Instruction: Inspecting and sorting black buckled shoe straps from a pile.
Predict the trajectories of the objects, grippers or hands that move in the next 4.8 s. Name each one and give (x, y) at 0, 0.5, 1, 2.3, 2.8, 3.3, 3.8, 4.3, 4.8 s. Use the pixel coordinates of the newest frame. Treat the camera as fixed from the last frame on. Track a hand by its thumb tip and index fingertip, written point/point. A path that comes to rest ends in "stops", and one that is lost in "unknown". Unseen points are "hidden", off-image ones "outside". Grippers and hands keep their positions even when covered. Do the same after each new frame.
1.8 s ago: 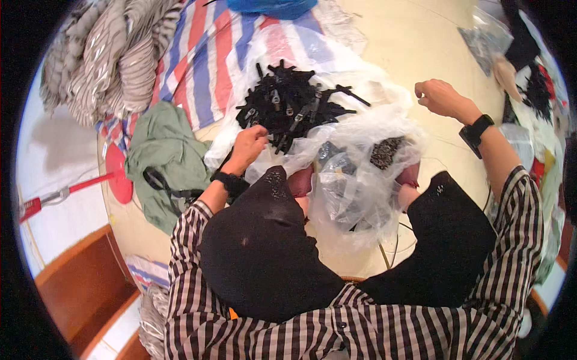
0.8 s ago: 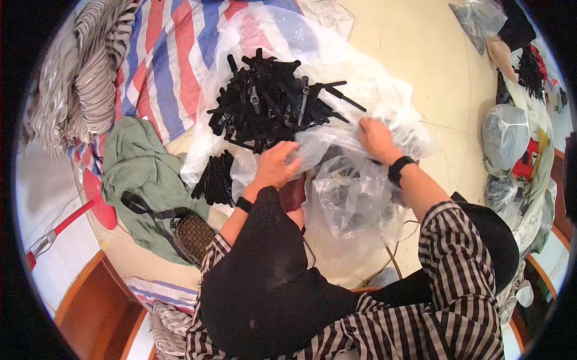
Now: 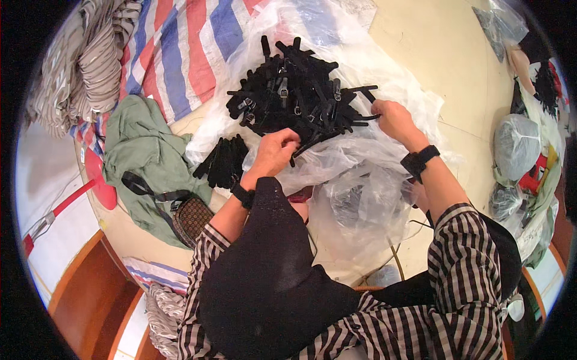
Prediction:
bunch of black buckled straps: hidden hidden hidden (320, 102) (319, 106) (329, 90) (316, 99) (312, 106) (313, 111)
bunch of black buckled straps: hidden hidden (369, 120) (368, 75) (370, 93) (364, 100) (359, 89) (358, 88) (375, 97)
left hand: (297, 147)/(299, 145) (308, 153)/(306, 145) (321, 146)/(321, 138) (319, 118)/(321, 116) (320, 119)/(324, 119) (332, 104)/(335, 101) (321, 108)/(327, 104) (316, 116)/(323, 112) (316, 122)/(324, 118)
right hand: (384, 117)/(376, 111) (358, 130)/(362, 124) (370, 128)/(366, 125) (367, 92)/(372, 88) (369, 112)/(375, 112) (363, 115)/(362, 116) (352, 104)/(351, 104) (353, 103)/(354, 105) (371, 111)/(367, 107)

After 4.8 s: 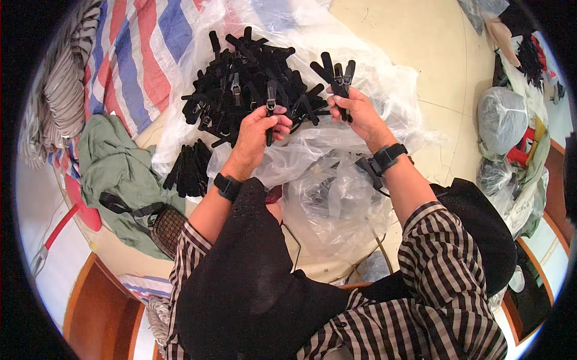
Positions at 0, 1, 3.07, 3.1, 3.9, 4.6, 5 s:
bunch of black buckled straps: (270, 105) (261, 90) (248, 100) (253, 98) (255, 81) (251, 87) (275, 100)
bunch of black buckled straps: (338, 81) (304, 114) (303, 78) (305, 79) (304, 95) (311, 94) (302, 102)
left hand: (274, 116)/(283, 111) (273, 101)/(278, 100) (266, 110)/(271, 106) (266, 108)/(271, 105) (269, 88)/(268, 91) (269, 97)/(270, 98) (280, 114)/(284, 111)
right hand: (335, 97)/(331, 93) (306, 109)/(290, 119) (299, 92)/(303, 94) (294, 93)/(300, 94) (287, 110)/(292, 110) (300, 107)/(309, 116) (289, 118)/(291, 124)

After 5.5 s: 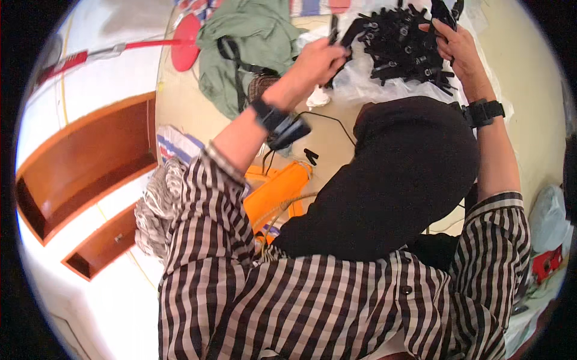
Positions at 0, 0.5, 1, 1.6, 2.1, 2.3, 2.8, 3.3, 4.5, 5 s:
bunch of black buckled straps: (340, 38) (316, 153) hidden hidden hidden hidden hidden hidden (310, 83) outside
bunch of black buckled straps: (444, 15) outside outside outside (462, 6) (463, 9) (456, 15) (455, 15) (470, 1) (452, 18)
left hand: (345, 51)/(346, 55) (321, 171)/(315, 174) (321, 193)/(319, 189) (333, 188)/(331, 183) (315, 201)/(315, 196) (316, 196)/(316, 190) (324, 185)/(325, 179) (318, 194)/(320, 187) (329, 110)/(339, 106) (413, 15)/(416, 25)
right hand: (434, 19)/(427, 28) outside outside/(452, 6) outside/(457, 4) outside/(452, 1) outside/(452, 1) outside/(448, 3) outside/(447, 1) (460, 5)/(456, 11) (443, 30)/(445, 35)

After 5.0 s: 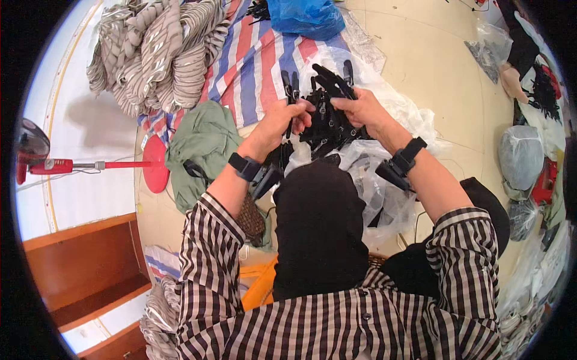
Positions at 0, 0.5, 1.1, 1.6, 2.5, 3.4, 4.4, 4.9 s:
bunch of black buckled straps: (291, 93) (326, 86) (346, 110) (351, 117) (332, 114) (337, 116) (329, 120) (336, 124)
bunch of black buckled straps: (337, 85) (357, 90) (378, 108) (370, 120) (371, 125) (363, 125) hidden hidden
left hand: (305, 104)/(313, 110) (336, 95)/(343, 101) (354, 118)/(364, 116) (357, 126)/(361, 128) (349, 122)/(352, 127) (352, 127)/(350, 134) (337, 124)/(340, 126) (341, 129)/(348, 132)
right hand: (334, 101)/(338, 103) (349, 101)/(352, 106) (370, 118)/(373, 119) (360, 130)/(364, 131) (365, 126)/(361, 128) (357, 130)/(353, 144) (380, 131)/(381, 134) (377, 135)/(380, 136)

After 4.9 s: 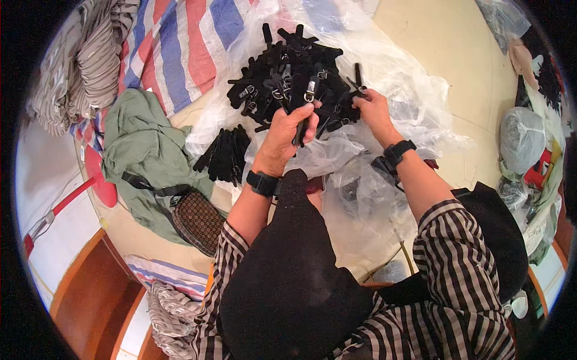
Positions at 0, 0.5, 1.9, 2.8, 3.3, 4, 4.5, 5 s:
bunch of black buckled straps: (299, 97) (304, 95) (316, 94) (316, 102) (321, 107) (291, 93) (286, 109) (268, 103)
small bunch of black straps: (358, 83) (349, 86) (364, 79) (366, 84) (362, 75) (328, 95) (302, 109) hidden
left hand: (308, 106)/(316, 107) (313, 104)/(327, 105) (326, 112)/(332, 112) (330, 113)/(339, 115) (337, 123)/(333, 125) (315, 106)/(316, 104) (305, 125)/(301, 131) (281, 115)/(283, 111)
right hand: (352, 98)/(354, 98) (341, 99)/(337, 99) (353, 88)/(344, 88) (350, 94)/(350, 93) (355, 83)/(347, 85) (322, 98)/(311, 97) (304, 117)/(300, 117) (352, 90)/(346, 91)

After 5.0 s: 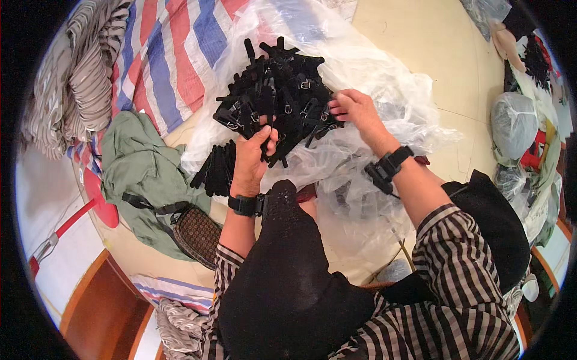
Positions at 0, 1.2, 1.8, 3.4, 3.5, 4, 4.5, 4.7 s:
bunch of black buckled straps: (255, 117) (293, 118) (333, 125) (233, 143) (240, 141) (276, 141) (274, 141) (287, 143)
black buckled strap: hidden (354, 113) (344, 130) hidden hidden hidden hidden hidden
black buckled strap: hidden hidden hidden hidden hidden (314, 119) (331, 120) (328, 123)
left hand: (269, 128)/(271, 123) (304, 128)/(303, 124) (324, 134)/(317, 127) (260, 147)/(261, 145) (264, 146)/(264, 144) (279, 152)/(271, 145) (279, 149)/(273, 143) (280, 152)/(272, 137)
right hand: (336, 97)/(331, 98) (365, 114)/(361, 112) (349, 128)/(348, 127) (309, 127)/(309, 125) (309, 127)/(310, 123) (315, 124)/(315, 125) (336, 123)/(331, 124) (331, 126)/(328, 126)

